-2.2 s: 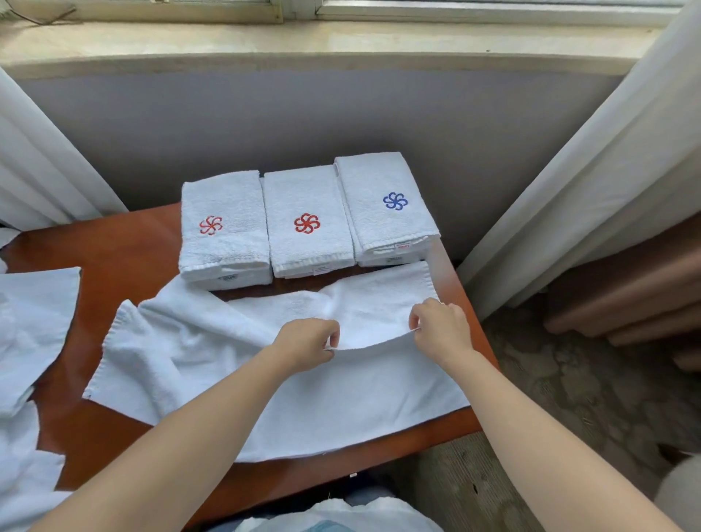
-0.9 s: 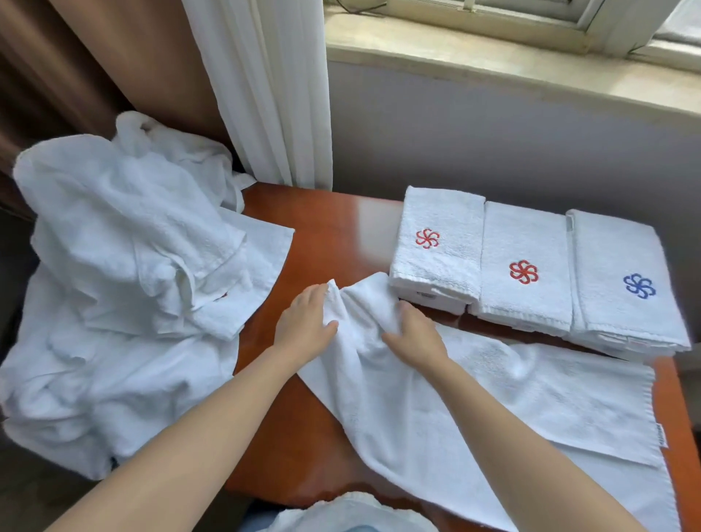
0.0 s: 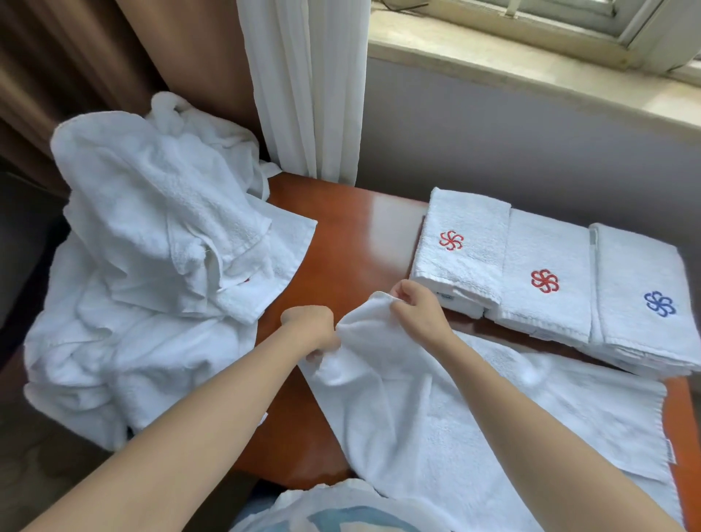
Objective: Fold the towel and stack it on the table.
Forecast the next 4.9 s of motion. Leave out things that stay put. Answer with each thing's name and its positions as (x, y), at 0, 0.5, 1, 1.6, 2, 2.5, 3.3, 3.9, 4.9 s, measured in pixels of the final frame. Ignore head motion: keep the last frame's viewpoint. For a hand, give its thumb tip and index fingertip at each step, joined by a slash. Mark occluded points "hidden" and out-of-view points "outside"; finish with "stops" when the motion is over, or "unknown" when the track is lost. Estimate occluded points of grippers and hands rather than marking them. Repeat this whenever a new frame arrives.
white towel with red flower emblem: (471, 422) (481, 438) (483, 425) (473, 417) (472, 415) (462, 407) (445, 397) (494, 429) (520, 436)
left hand: (332, 337)/(320, 348) (365, 341)/(391, 299) (358, 266)/(357, 264) (353, 341)/(345, 337) (326, 314)/(343, 300) (295, 274)/(292, 271) (436, 393)/(444, 364) (512, 453)/(530, 427) (338, 339)/(327, 324)
right hand: (392, 301)/(397, 305) (404, 318)/(388, 319) (433, 287)/(409, 278) (410, 348)/(398, 343) (404, 338)/(391, 318) (396, 335)/(398, 306) (491, 415)/(510, 381) (584, 477)/(589, 431) (396, 366)/(387, 333)

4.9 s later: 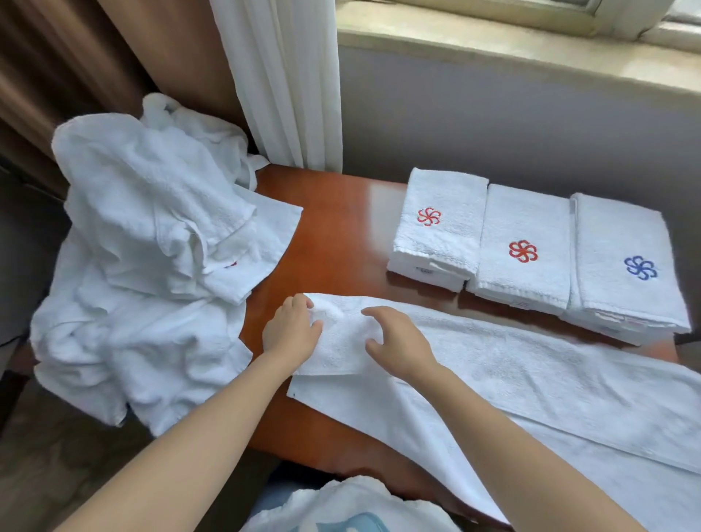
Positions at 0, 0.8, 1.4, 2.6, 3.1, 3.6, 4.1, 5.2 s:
white towel with red flower emblem: (493, 400) (465, 384) (464, 388) (473, 402) (468, 405) (483, 392) (488, 361) (485, 361)
left hand: (318, 316)/(309, 303) (310, 260)/(313, 256) (316, 323)/(287, 315) (324, 462)/(316, 444) (323, 462)/(318, 441) (312, 354)/(314, 361) (340, 277)/(343, 281) (395, 346)/(399, 310)
right hand: (372, 338)/(364, 308) (374, 312)/(375, 282) (366, 338)/(364, 300) (352, 460)/(353, 446) (366, 452)/(363, 452) (385, 400)/(378, 386) (429, 312)/(413, 298) (470, 377)/(456, 343)

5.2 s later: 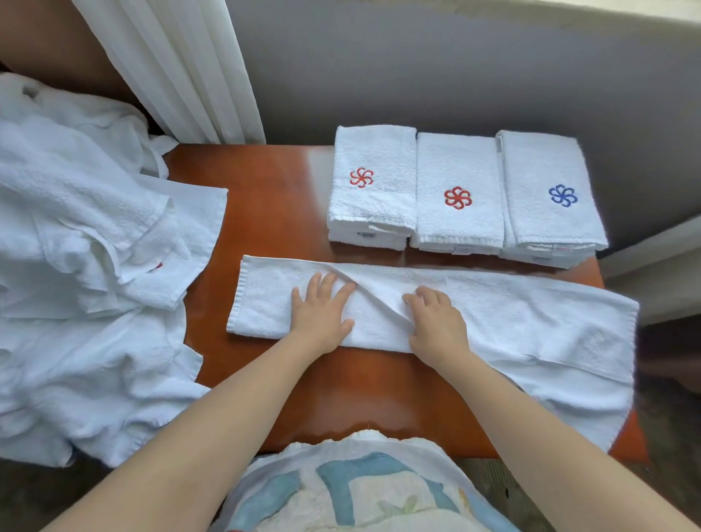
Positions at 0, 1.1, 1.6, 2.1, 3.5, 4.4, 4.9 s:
white towel with red flower emblem: (438, 313) (393, 319) (390, 315) (376, 313) (421, 309) (389, 319) (373, 321)
left hand: (352, 316)/(350, 279) (433, 356)/(436, 349) (455, 322)/(446, 317) (451, 268)/(448, 269) (548, 288)/(549, 279) (471, 297)/(468, 289) (450, 300)/(468, 286)
right hand: (427, 330)/(409, 301) (470, 386)/(459, 375) (543, 369)/(529, 359) (573, 292)/(552, 279) (631, 334)/(626, 320) (527, 319)/(550, 288) (510, 303)/(537, 277)

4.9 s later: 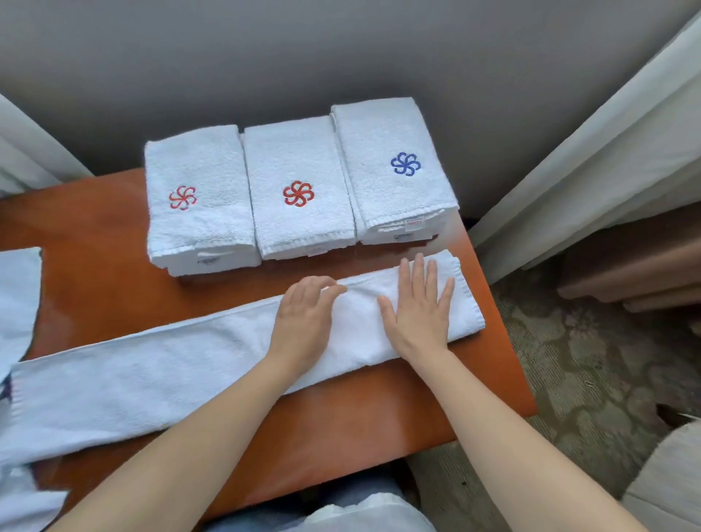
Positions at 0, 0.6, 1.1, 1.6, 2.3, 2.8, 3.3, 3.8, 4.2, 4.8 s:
white towel with red flower emblem: (252, 351) (259, 345) (257, 342) (257, 342) (285, 332) (281, 332) (297, 372) (345, 354) (348, 333) (352, 326)
left hand: (322, 308)/(337, 288) (360, 366)/(351, 300) (350, 344)/(349, 298) (351, 336)/(350, 303) (93, 388)/(66, 367) (105, 389)/(58, 383) (129, 377)/(126, 360) (254, 348)/(271, 344) (228, 341)/(235, 338) (245, 338)/(230, 303)
right hand: (384, 292)/(406, 257) (383, 297)/(394, 258) (357, 306)/(362, 269) (381, 313)/(392, 276) (161, 387)/(153, 352) (154, 402)/(154, 342) (158, 383)/(153, 341) (253, 348)/(245, 341) (274, 349)/(268, 304) (264, 340)/(261, 302)

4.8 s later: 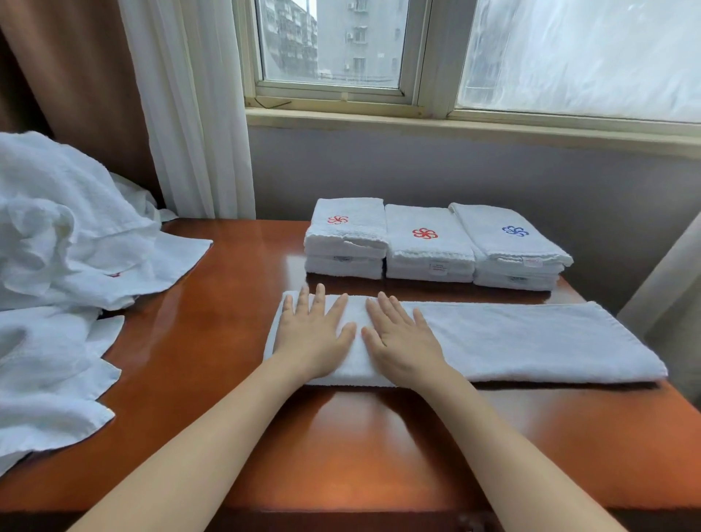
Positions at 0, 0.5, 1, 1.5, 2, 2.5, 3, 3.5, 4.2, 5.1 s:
white towel with red flower emblem: (460, 342) (439, 341) (402, 341) (402, 341) (410, 339) (410, 344) (366, 340) (344, 331) (362, 339) (353, 356)
left hand: (349, 320)/(342, 289) (423, 315)/(415, 291) (572, 348)/(563, 323) (563, 354)/(562, 326) (585, 317)/(606, 315) (450, 223)/(478, 254) (357, 270)/(368, 271) (286, 286)/(292, 286) (326, 287)/(345, 263) (347, 333)/(320, 304)
right hand: (367, 325)/(371, 296) (452, 320)/(450, 294) (602, 347)/(621, 330) (605, 354)/(620, 357) (598, 330)/(628, 309) (495, 264)/(504, 209) (389, 229)/(376, 209) (355, 286)/(352, 261) (373, 304)/(382, 279) (411, 318)/(416, 293)

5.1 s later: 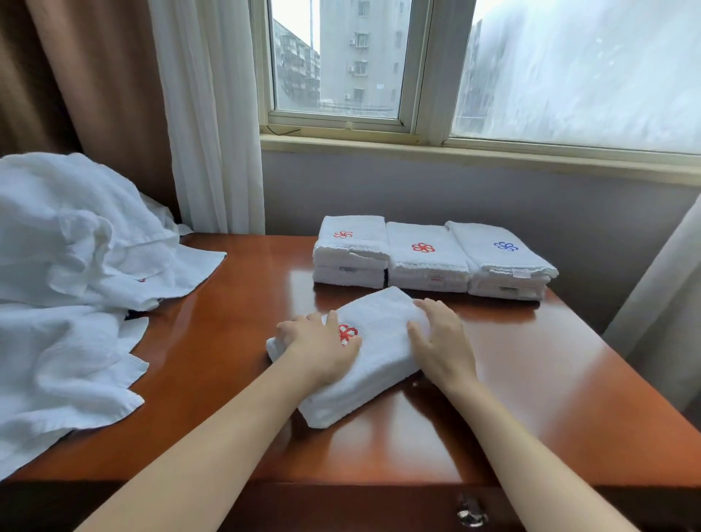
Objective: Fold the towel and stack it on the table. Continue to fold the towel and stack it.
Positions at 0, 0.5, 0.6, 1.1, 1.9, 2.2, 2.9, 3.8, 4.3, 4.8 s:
white towel with red flower emblem: (359, 353) (371, 370) (373, 376) (377, 376) (353, 178) (357, 202) (354, 221) stops
white towel with red flower emblem: (131, 263) (131, 263) (131, 263) (131, 263) (131, 263) (131, 263) (131, 263) (131, 263) (131, 263) (156, 260)
left hand: (353, 333)/(328, 309) (343, 370)/(335, 322) (353, 386)/(337, 324) (350, 357)/(343, 339) (327, 169)/(325, 135) (333, 199)/(333, 173) (333, 230)/(341, 226) (55, 290)/(60, 262) (61, 247)/(82, 222) (96, 231)/(120, 207)
right hand: (411, 320)/(416, 298) (409, 350)/(436, 316) (407, 362)/(424, 323) (408, 369)/(401, 316) (379, 173)/(380, 138) (379, 198)/(378, 172) (370, 223)/(367, 224) (121, 277)/(112, 247) (112, 249)/(103, 235) (168, 218)/(152, 216)

